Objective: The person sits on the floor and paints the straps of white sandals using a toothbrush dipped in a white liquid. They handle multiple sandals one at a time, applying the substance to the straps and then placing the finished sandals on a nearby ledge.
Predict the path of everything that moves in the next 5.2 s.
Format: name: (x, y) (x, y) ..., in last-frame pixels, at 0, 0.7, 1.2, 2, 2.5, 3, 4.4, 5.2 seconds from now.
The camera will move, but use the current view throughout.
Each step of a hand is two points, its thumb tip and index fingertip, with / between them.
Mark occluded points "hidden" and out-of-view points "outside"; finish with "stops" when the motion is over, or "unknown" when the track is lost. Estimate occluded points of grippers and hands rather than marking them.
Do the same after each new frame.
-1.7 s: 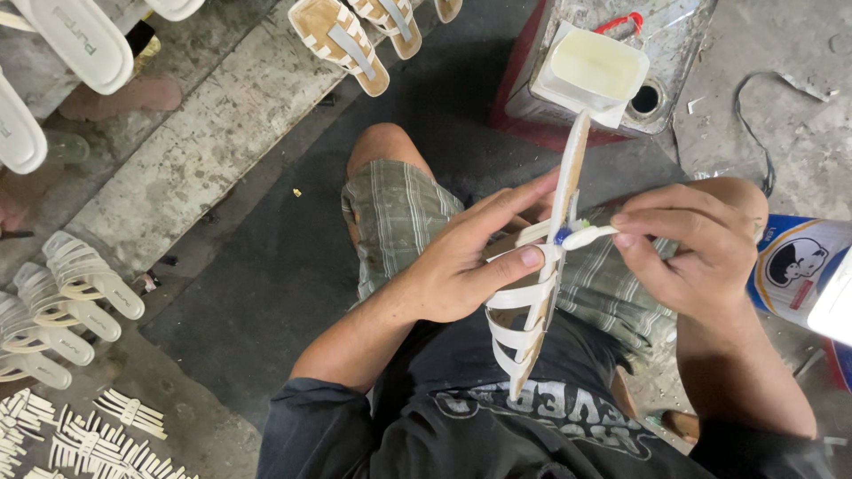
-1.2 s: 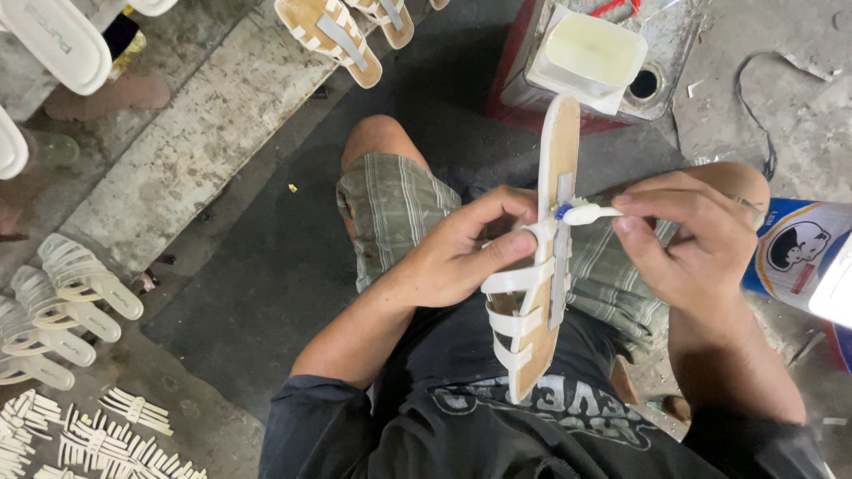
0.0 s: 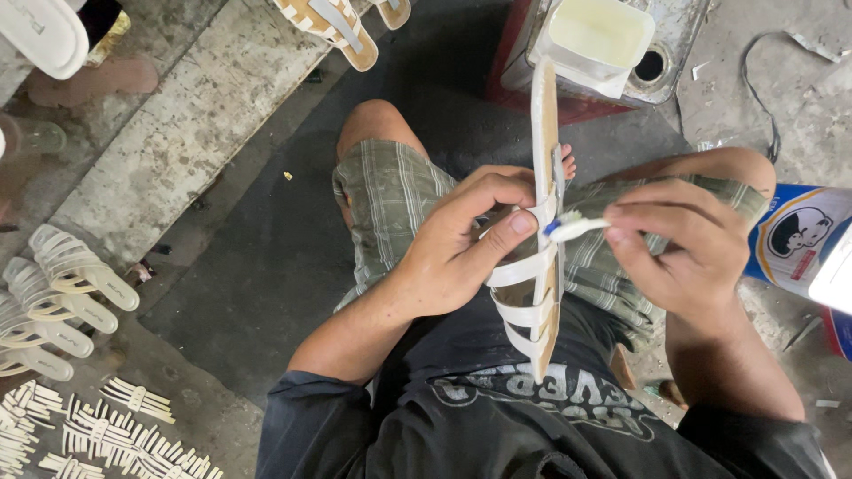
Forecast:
white and blue toothbrush: (606, 222) (643, 113) (677, 61) (578, 226) (584, 237) (580, 265) (590, 290) (666, 122)
white strappy sandal with tan underside: (541, 229) (550, 234) (526, 217) (520, 195) (518, 198) (507, 197) (509, 188) (600, 195)
left hand: (528, 221)/(536, 211) (506, 198)/(526, 193) (486, 209)/(501, 204) (514, 236)/(512, 225) (516, 241)/(515, 231) (509, 234)/(509, 224) (495, 220)/(492, 200) (547, 251)/(491, 169)
right hand: (612, 220)/(626, 213) (647, 130)/(650, 122) (660, 68)/(656, 56) (579, 228)/(584, 216) (585, 238)/(592, 228) (581, 266)/(588, 257) (591, 281)/(594, 271) (638, 173)/(628, 142)

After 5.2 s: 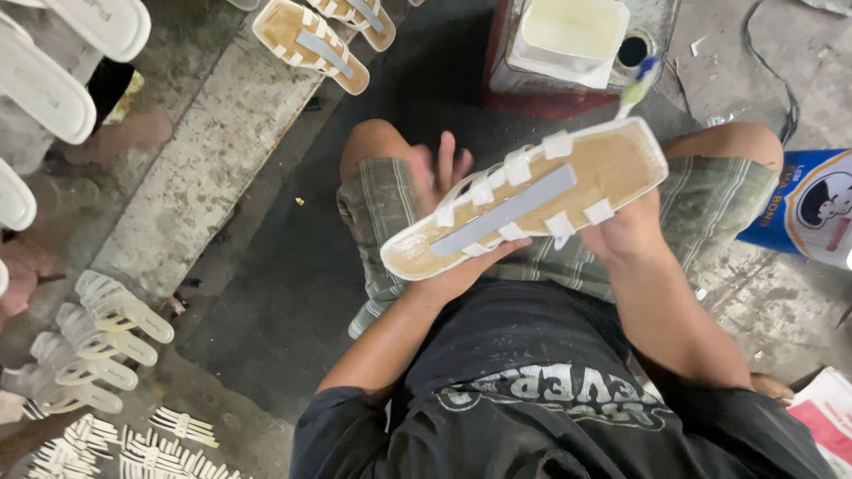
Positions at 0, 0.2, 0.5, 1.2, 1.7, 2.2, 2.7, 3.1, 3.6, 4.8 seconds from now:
white and blue toothbrush: (623, 114) (650, 103) (602, 81) (681, 152) (672, 168) (672, 170) (650, 167) (661, 142) (570, 148) (643, 49)
white strappy sandal with tan underside: (526, 200) (536, 169) (501, 167) (251, 119) (255, 108) (252, 112) (265, 100) stops
white strappy sandal with tan underside: (122, 306) (122, 306) (122, 306) (122, 306) (122, 306) (122, 306) (122, 306) (122, 306) (159, 320) (472, 214)
left hand: (523, 252)/(456, 178) (533, 297)/(534, 249) (476, 221)/(440, 137) (284, 107)/(212, 134) (286, 101)/(215, 131) (280, 101)/(216, 137) (343, 150)/(267, 161) (211, 278)/(177, 284) (222, 324)/(205, 328) (449, 219)/(424, 156)
right hand: (603, 166)/(591, 137) (596, 155)/(604, 124) (556, 130)/(565, 100) (649, 159)/(644, 144) (641, 171)/(640, 150) (640, 170)/(643, 158) (623, 165)/(621, 156) (623, 150)/(632, 146) (541, 167)/(552, 164) (627, 59)/(619, 45)

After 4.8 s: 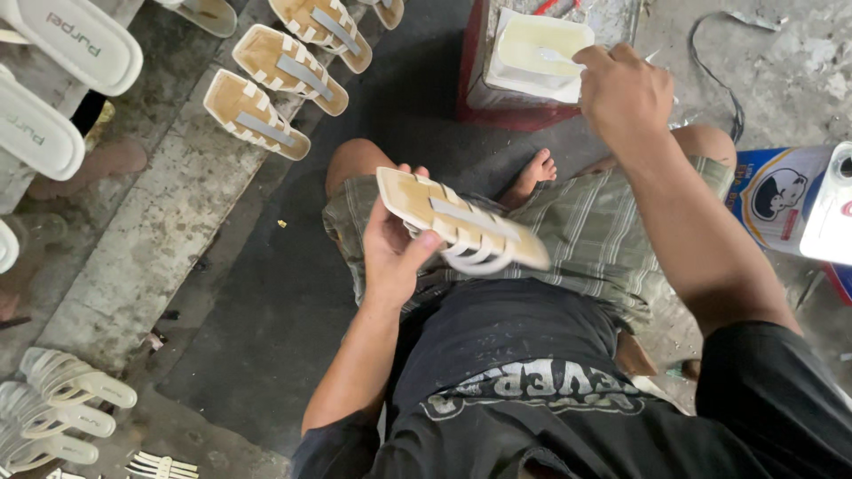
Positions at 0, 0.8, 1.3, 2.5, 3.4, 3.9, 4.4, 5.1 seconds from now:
white and blue toothbrush: (606, 67) (530, 228) (542, 220) (546, 252) (556, 246) (587, 271) (602, 70) (530, 207)
white strappy sandal with tan underside: (459, 224) (454, 176) (457, 180) (484, 230) (495, 267) (501, 267) (459, 258) (486, 252)
left hand: (436, 232)/(408, 172) (487, 243)/(466, 226) (486, 253)/(487, 243) (510, 292)/(471, 207) (504, 314)/(483, 194) (492, 288)/(480, 189) (403, 199)/(470, 201) (454, 211)/(455, 163)
right hand: (592, 76)/(583, 63) (533, 234)/(527, 218) (541, 226)/(541, 211) (540, 251)/(547, 238) (555, 238)/(558, 229) (594, 257)/(583, 242) (584, 71)/(573, 61) (531, 209)/(530, 197)

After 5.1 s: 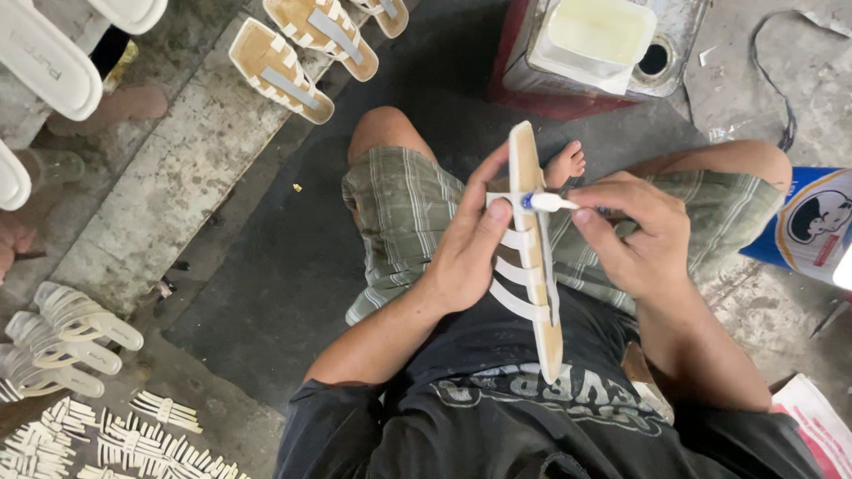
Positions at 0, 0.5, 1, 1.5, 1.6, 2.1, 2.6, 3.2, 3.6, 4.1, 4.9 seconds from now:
white and blue toothbrush: (580, 206) (590, 201) (593, 220) (590, 238) (586, 228) (572, 208) (664, 53) (573, 214) (571, 234) (579, 224) (589, 268)
white strappy sandal with tan underside: (531, 253) (532, 260) (528, 259) (529, 256) (531, 262) (511, 257) (506, 263) (521, 248) (523, 257) (525, 260) (517, 241)
left hand: (500, 203)/(505, 150) (511, 218)/(515, 159) (507, 219)/(514, 155) (506, 220)/(515, 155) (504, 222)/(519, 160) (460, 183)/(497, 154) (470, 211)/(494, 170) (498, 219)/(499, 162) (498, 216)/(500, 164) (506, 228)/(500, 170) (492, 216)/(487, 160)
right hand: (580, 208)/(582, 196) (594, 204)/(597, 194) (595, 220)/(596, 210) (592, 231)/(595, 221) (587, 221)/(590, 212) (571, 207)/(571, 203) (644, 55)/(634, 47) (576, 214)/(571, 200) (571, 230)/(573, 219) (579, 225)/(582, 215) (590, 261)/(593, 252)

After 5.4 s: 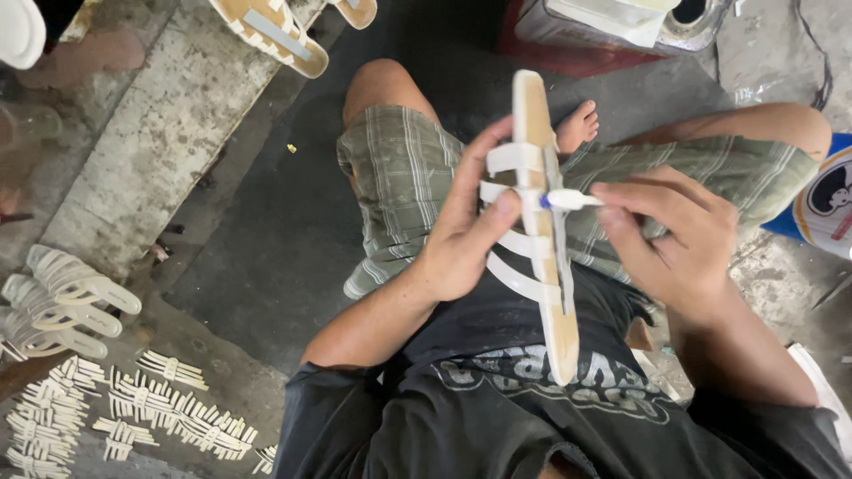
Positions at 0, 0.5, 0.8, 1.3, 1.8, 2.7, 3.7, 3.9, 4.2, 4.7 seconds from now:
white and blue toothbrush: (602, 202) (621, 137) (710, 3) (654, 119) (596, 225) (605, 236) (608, 247) (647, 288) (672, 233) (689, 22)
white strappy sandal with tan underside: (538, 226) (520, 264) (519, 268) (507, 189) (518, 184) (506, 182) (502, 174) (500, 155) (570, 150) (515, 123)
left hand: (508, 193)/(504, 121) (490, 234)/(511, 155) (496, 291)/(500, 165) (498, 224)/(449, 107) (524, 240)/(464, 107) (516, 226)/(448, 108) (513, 216)/(434, 103) (486, 168)/(435, 99) (522, 167)/(473, 89) (528, 170)/(483, 89)
right hand: (604, 215)/(608, 201) (623, 138)/(626, 128) (689, 5)/outside (655, 123)/(653, 111) (596, 222)/(598, 209) (611, 234)/(611, 225) (613, 243)/(617, 235) (593, 268)/(613, 239) (626, 188)/(660, 184) (687, 51)/(707, 28)

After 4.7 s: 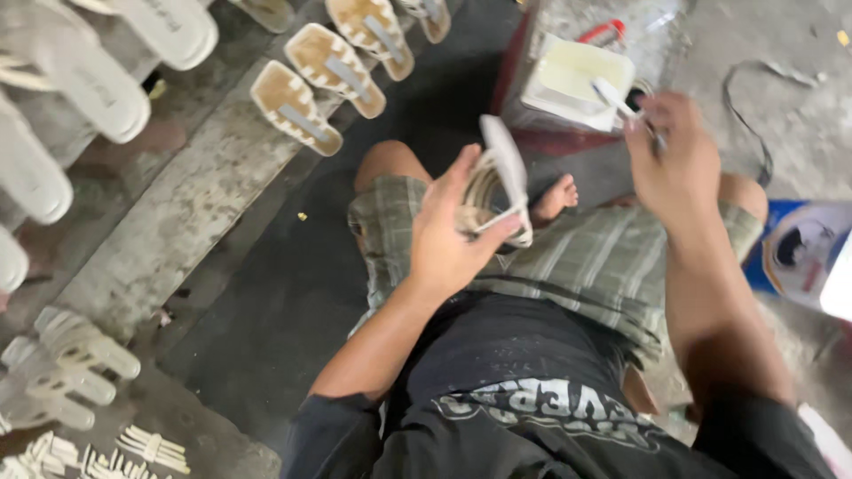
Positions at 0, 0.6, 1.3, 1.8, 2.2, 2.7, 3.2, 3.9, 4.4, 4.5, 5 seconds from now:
white and blue toothbrush: (631, 113) (683, 135) (555, 252) (555, 269) (593, 191) (592, 209) (612, 193) (588, 226) (598, 234) (591, 235) (592, 221)
white strappy sandal with tan underside: (499, 186) (480, 195) (497, 195) (494, 189) (537, 236) (531, 254) (527, 268) (523, 262) stops
left hand: (512, 224)/(472, 160) (488, 219)/(458, 198) (502, 226)/(498, 231) (500, 214)/(489, 194) (532, 268)/(532, 206) (524, 272)/(528, 190) (520, 266)/(525, 212) (512, 251)/(517, 230) (511, 251)/(514, 227) (511, 251)/(514, 227) (504, 249)/(509, 230)
right hand: (632, 133)/(646, 117) (657, 134)/(651, 127) (553, 253)/(557, 241) (554, 268)/(559, 260) (591, 200)/(597, 187) (587, 209)/(598, 201) (607, 197)/(618, 191) (591, 221)/(600, 216) (598, 223)/(608, 220) (596, 231)/(605, 227) (596, 219)/(603, 214)

